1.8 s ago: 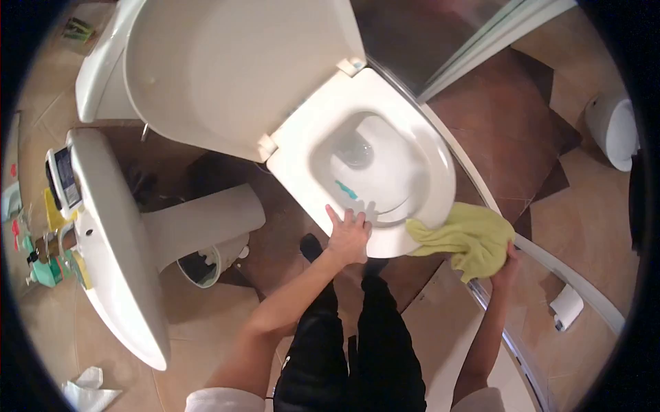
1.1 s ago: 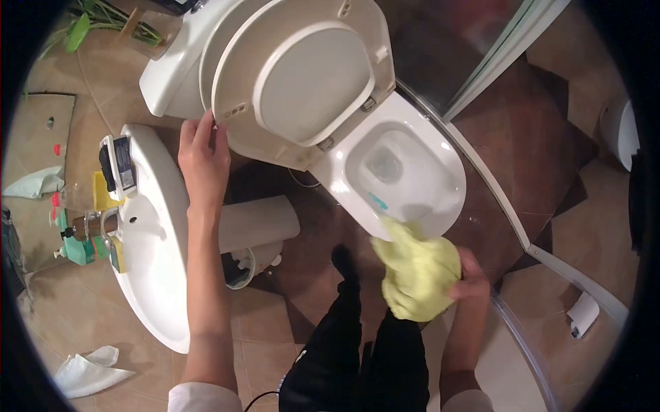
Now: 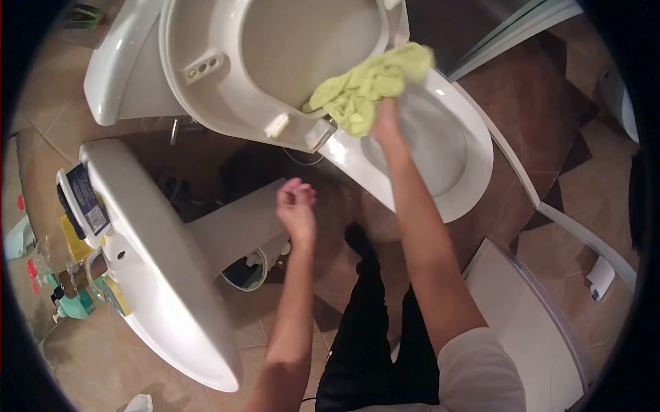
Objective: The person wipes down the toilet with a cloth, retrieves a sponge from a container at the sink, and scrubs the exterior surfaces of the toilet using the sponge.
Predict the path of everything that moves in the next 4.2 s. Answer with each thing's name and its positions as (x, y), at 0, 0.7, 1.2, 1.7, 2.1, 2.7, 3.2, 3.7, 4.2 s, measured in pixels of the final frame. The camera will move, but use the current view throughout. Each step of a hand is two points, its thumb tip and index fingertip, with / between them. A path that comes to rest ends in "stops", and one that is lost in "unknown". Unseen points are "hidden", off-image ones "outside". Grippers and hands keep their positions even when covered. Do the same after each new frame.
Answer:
yellow-green cloth: (366, 88) (353, 126) (477, 227) (464, 219) (487, 160) (450, 158) (435, 134) (446, 147) (451, 166)
left hand: (302, 186)/(298, 180) (326, 177)/(331, 180) (405, 234)/(398, 231) (389, 189)/(361, 187) (402, 183)/(378, 195) (402, 179)/(395, 177) (381, 200)/(370, 200) (392, 192)/(378, 194) (396, 186)/(379, 190)
right hand: (382, 84)/(363, 77) (346, 126)/(349, 119) (497, 234)/(500, 224) (449, 238)/(449, 232) (479, 165)/(469, 167) (451, 159)/(446, 149) (437, 145)/(431, 138) (452, 154)/(444, 140) (459, 156)/(443, 143)

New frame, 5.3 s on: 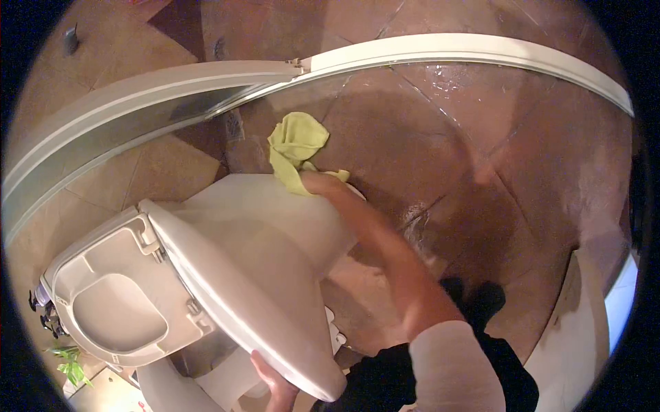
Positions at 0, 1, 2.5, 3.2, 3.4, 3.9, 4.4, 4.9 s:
yellow-green cloth: (296, 149) (263, 170) (242, 178) (240, 189) (237, 174) (233, 180) (205, 186) (251, 170)
left hand: (254, 353)/(270, 339) (256, 353)/(261, 346) (254, 351)/(259, 347) (249, 346)/(260, 344) (254, 350)/(266, 348) (252, 348)/(263, 347) stops
right hand: (294, 180)/(295, 178) (252, 199)/(257, 185) (219, 212)/(214, 205) (226, 220)/(223, 216) (213, 217)/(214, 218) (233, 206)/(226, 202) (188, 181)/(189, 182) (243, 193)/(245, 191)

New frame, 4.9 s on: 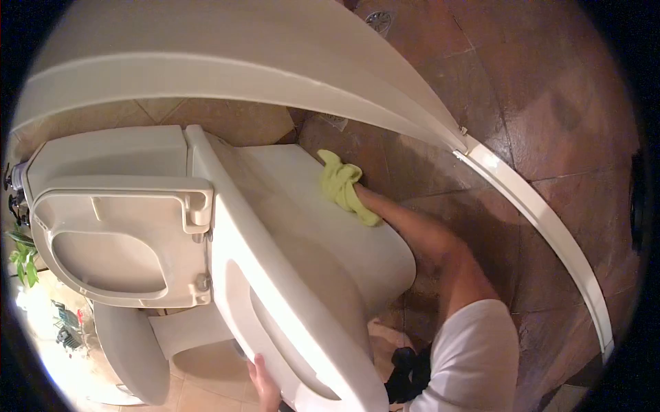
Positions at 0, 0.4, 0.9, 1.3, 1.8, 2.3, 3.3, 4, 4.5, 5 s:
yellow-green cloth: (342, 185) (288, 199) (369, 201) (348, 184) (314, 189) (378, 169) (321, 207) (354, 186) (350, 173) (288, 198)
right hand: (322, 204)/(322, 199) (288, 224)/(282, 214) (345, 213)/(344, 207) (334, 202)/(334, 197) (323, 205)/(323, 200) (378, 186)/(381, 185) (299, 220)/(296, 206) (343, 199)/(342, 181) (343, 189)/(340, 170) (272, 217)/(262, 201)

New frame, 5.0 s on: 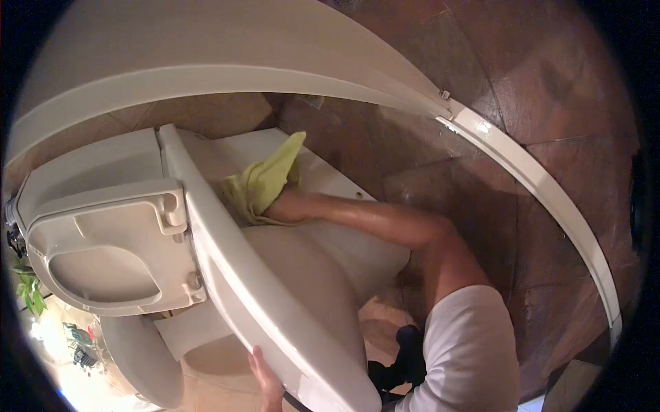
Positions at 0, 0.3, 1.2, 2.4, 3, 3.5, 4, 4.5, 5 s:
yellow-green cloth: (263, 185) (279, 172) (307, 167) (326, 178) (334, 166) (391, 216) (364, 219) (134, 337) (226, 328)
left hand: (255, 347)/(261, 343) (258, 351)/(262, 345) (255, 348)/(262, 344) (256, 349)/(263, 344) (256, 348)/(262, 343) (254, 352)/(255, 340) (245, 353)/(250, 342) (188, 369)/(185, 340) (222, 336)/(222, 323)
right hand: (249, 207)/(238, 191) (260, 196)/(257, 185) (295, 185)/(295, 175) (312, 194)/(307, 185) (323, 179)/(319, 163) (367, 231)/(364, 217) (356, 188)/(343, 196) (121, 337)/(126, 320) (193, 296)/(187, 269)

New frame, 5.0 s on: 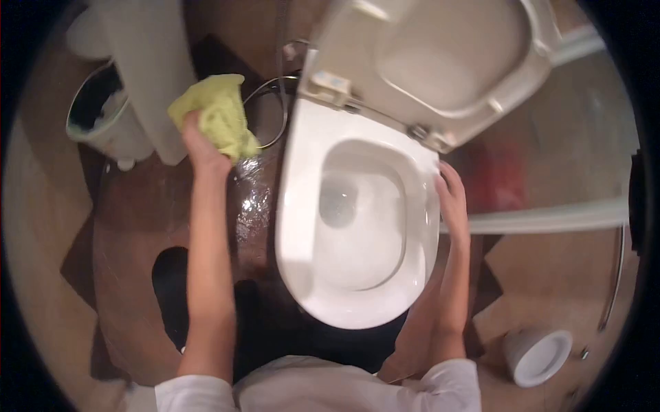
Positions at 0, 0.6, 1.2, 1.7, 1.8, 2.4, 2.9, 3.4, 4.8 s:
yellow-green cloth: (219, 115) (280, 206) (287, 137) (289, 138) (284, 150) (297, 139) (307, 97) (297, 133) (251, 129)
left hand: (198, 108)/(211, 100) (295, 184)/(291, 187) (301, 125)/(304, 125) (306, 143)/(305, 138) (300, 145)/(299, 143) (313, 136)/(309, 134) (318, 89)/(318, 87) (306, 133)/(308, 129) (259, 100)/(247, 86)
right hand: (433, 181)/(435, 169) (414, 187)/(433, 178) (411, 183)/(423, 173) (413, 183)/(429, 175) (412, 181)/(428, 174) (412, 180)/(425, 173) (417, 184)/(432, 175) (417, 182)/(428, 173) (426, 191)/(447, 181)

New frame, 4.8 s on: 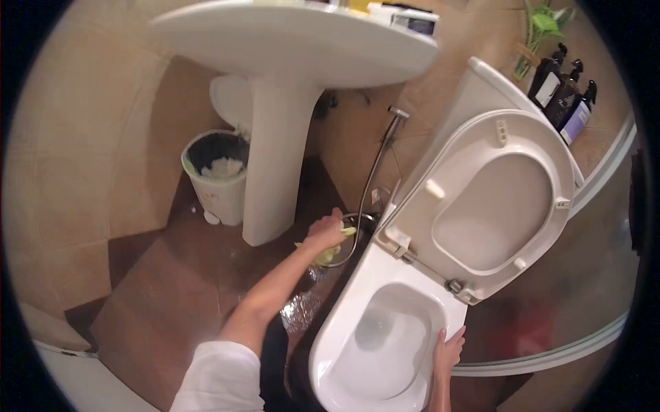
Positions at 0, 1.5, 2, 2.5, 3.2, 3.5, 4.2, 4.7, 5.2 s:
yellow-green cloth: (329, 250) outside (243, 2) stops
black scouring sponge: (410, 9) (404, 7) (433, 19) (390, 13) (308, 37) (275, 14) (284, 3) (300, 2) outside
white plastic container with printed lid: (406, 20) (406, 20) (406, 20) (342, 8) (281, 39) (291, 38) (297, 33) (299, 28) (303, 14)
left hand: (343, 233)/(338, 219) outside outside outside outside/(283, 14) (294, 7)/(293, 26) (305, 4)/(298, 27) (285, 6)/(305, 13) outside
right hand: (445, 333)/(466, 328) outside outside/(461, 6) outside (295, 18)/(322, 22) outside/(312, 23) (284, 1)/(298, 6) outside/(301, 6) outside

